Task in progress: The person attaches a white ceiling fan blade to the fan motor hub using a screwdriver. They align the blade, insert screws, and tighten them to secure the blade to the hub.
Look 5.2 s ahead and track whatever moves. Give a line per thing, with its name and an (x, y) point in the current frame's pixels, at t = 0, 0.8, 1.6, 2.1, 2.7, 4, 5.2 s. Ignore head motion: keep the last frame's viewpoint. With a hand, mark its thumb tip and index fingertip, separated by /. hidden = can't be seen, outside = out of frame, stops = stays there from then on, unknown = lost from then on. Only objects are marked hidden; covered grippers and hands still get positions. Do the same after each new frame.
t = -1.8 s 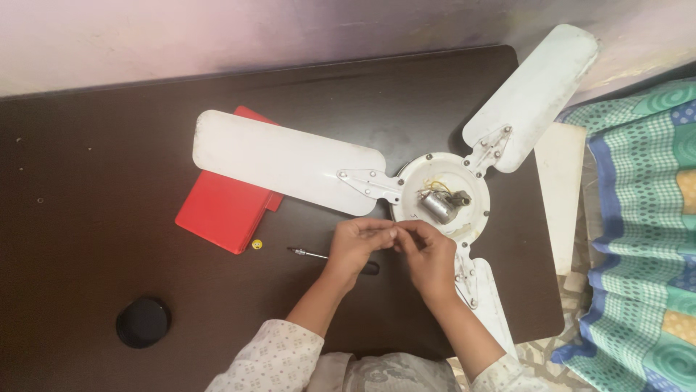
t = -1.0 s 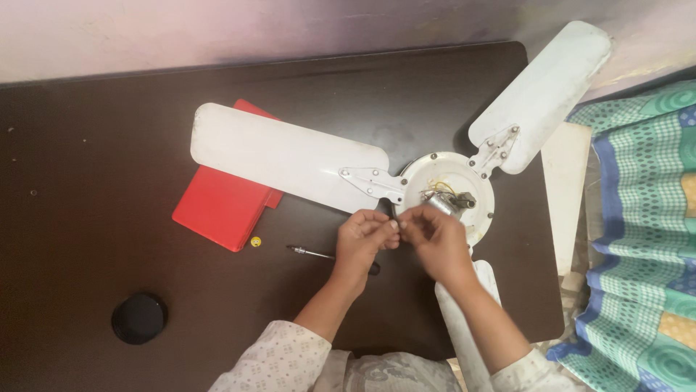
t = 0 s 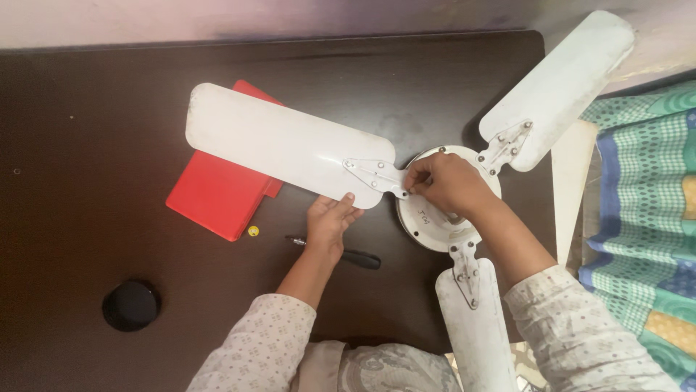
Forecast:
black-handled screwdriver: (337, 252) (337, 252) (337, 252) (337, 246) (472, 227) (436, 197) (434, 199)
right hand: (416, 189)/(410, 187) (411, 195)/(407, 193) (414, 179)/(413, 173) (358, 281)/(349, 254) (479, 252)/(482, 225) (444, 202)/(440, 179) (431, 215)/(421, 172)

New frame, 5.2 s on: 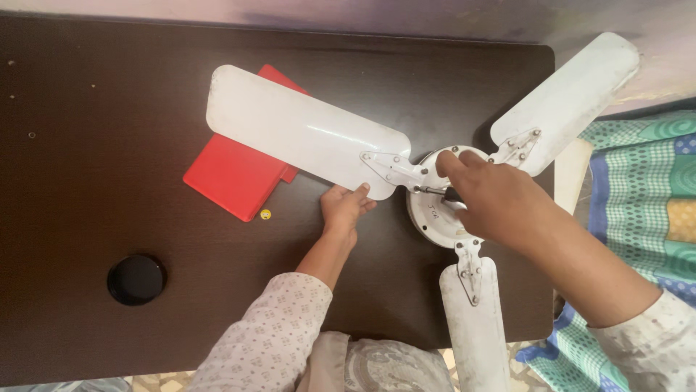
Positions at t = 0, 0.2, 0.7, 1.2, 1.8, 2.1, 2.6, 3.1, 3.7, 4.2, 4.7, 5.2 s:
black-handled screwdriver: (451, 194) (453, 189) (449, 190) (453, 191) (452, 191) (463, 182) (467, 175) (465, 178) (465, 177) (469, 178) (467, 182) (458, 175)
right hand: (451, 207)/(445, 166) (463, 185)/(462, 157) (451, 189)/(467, 170) (443, 202)/(458, 168) (455, 202)/(473, 188) (467, 185)/(485, 185) (479, 187)/(482, 167) (470, 179)/(492, 185) (471, 178)/(491, 181) (480, 183)/(492, 179) (471, 197)/(486, 170) (462, 185)/(461, 154)

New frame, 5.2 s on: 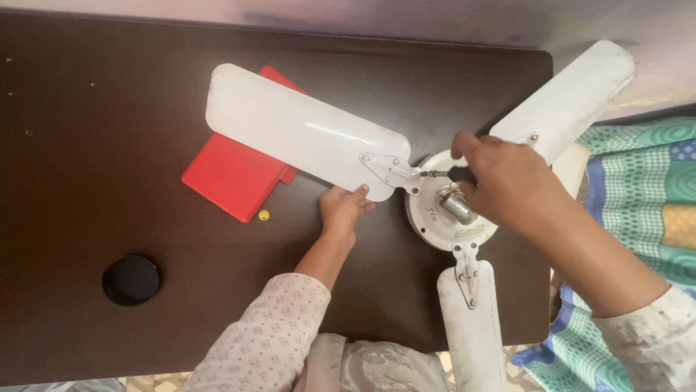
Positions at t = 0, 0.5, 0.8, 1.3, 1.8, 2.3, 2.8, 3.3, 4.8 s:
left hand: (365, 188)/(366, 185) (364, 186)/(366, 182) (364, 186)/(366, 184) (365, 187)/(366, 183) (365, 187)/(365, 184) (365, 187)/(367, 184) (365, 187)/(366, 184) (386, 190)/(372, 195) (425, 181)/(431, 176)
right hand: (461, 184)/(460, 153) (465, 183)/(489, 162) (457, 193)/(488, 163) (452, 192)/(483, 163) (448, 195)/(467, 159) (464, 191)/(470, 164) (457, 187)/(469, 169) (450, 177)/(473, 175) (459, 165)/(493, 182)

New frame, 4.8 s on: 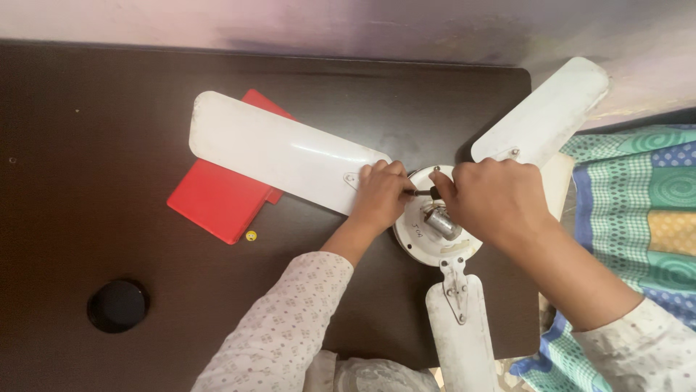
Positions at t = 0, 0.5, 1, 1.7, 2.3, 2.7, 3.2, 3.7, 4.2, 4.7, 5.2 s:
black-handled screwdriver: (435, 193) (437, 196) (437, 195) (438, 181) (442, 169) (437, 168) (440, 160) (439, 168) (446, 163) stops
left hand: (411, 197)/(416, 192) (406, 193)/(412, 190) (410, 195)/(415, 190) (455, 196)/(459, 153) (439, 179)/(447, 155) (439, 177)/(451, 138) (433, 168)/(450, 151) (460, 177)/(438, 162) (452, 178)/(455, 157) (445, 167)/(430, 162) (445, 181)/(455, 160)
right hand: (439, 181)/(473, 196) (432, 204)/(458, 183) (430, 197)/(459, 176) (438, 159)/(471, 194) (450, 177)/(450, 156) (443, 147)/(442, 157) (444, 183)/(449, 143) (431, 187)/(444, 165) (432, 176)/(436, 151) (427, 182)/(432, 158) (426, 175)/(432, 153)

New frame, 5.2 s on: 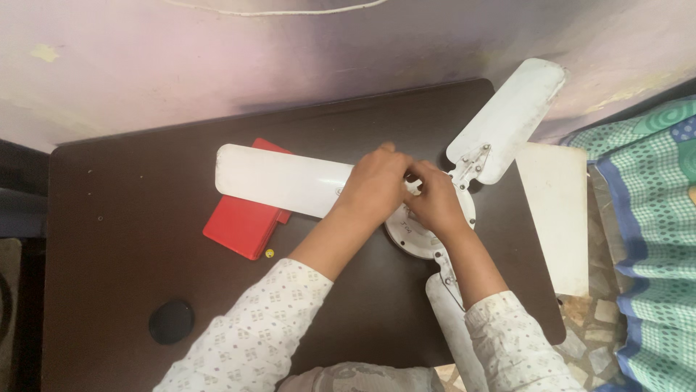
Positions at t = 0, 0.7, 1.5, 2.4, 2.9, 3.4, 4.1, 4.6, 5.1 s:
white three-blade ceiling fan: (431, 213) (431, 213) (431, 213) (433, 211) (429, 210) (429, 210) (446, 217) stops
black-handled screwdriver: (407, 176) (406, 177) hidden hidden hidden (419, 187) (419, 212) (415, 213) (410, 213)
left hand: (404, 191)/(411, 172) (401, 189)/(410, 177) (395, 177)/(389, 177) (389, 189)/(403, 176) (394, 186)/(404, 176) (378, 198)/(370, 205) (365, 208)/(369, 205) stops
right hand: (397, 188)/(401, 169) (390, 197)/(401, 182) (391, 200)/(402, 169) (409, 220)/(411, 188) (419, 174)/(408, 186) (421, 168)/(410, 172) (448, 226)/(423, 213) (446, 230)/(416, 214) (413, 216)/(422, 187)

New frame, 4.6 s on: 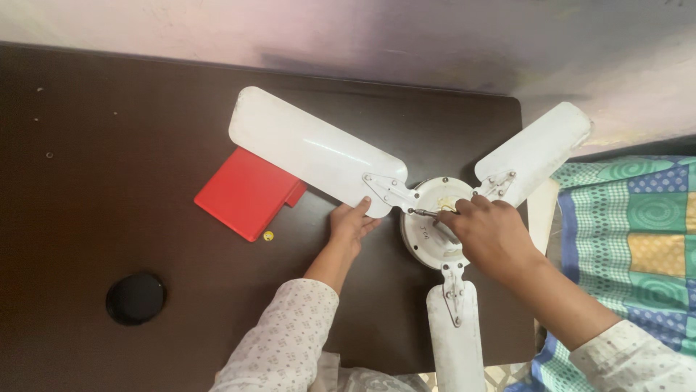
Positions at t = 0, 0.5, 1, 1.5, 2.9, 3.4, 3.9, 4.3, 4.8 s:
black-handled screwdriver: (442, 216) (434, 213) (437, 213) (436, 212) (441, 220) (442, 219) (512, 218) (476, 242) (473, 242)
left hand: (368, 199)/(369, 198) (368, 199)/(370, 200) (369, 200)/(372, 200) (369, 201)/(372, 201) (372, 204)/(372, 201) (371, 205)/(372, 203) (364, 210)/(360, 210) (362, 206)/(356, 204) (365, 213)/(359, 212)
right hand: (472, 237)/(442, 217) (437, 218)/(450, 190) (446, 215)/(432, 185) (438, 207)/(458, 197) (465, 239)/(452, 226) (440, 224)/(446, 223) (506, 238)/(514, 226) (469, 247)/(467, 246) (463, 250)/(468, 248)

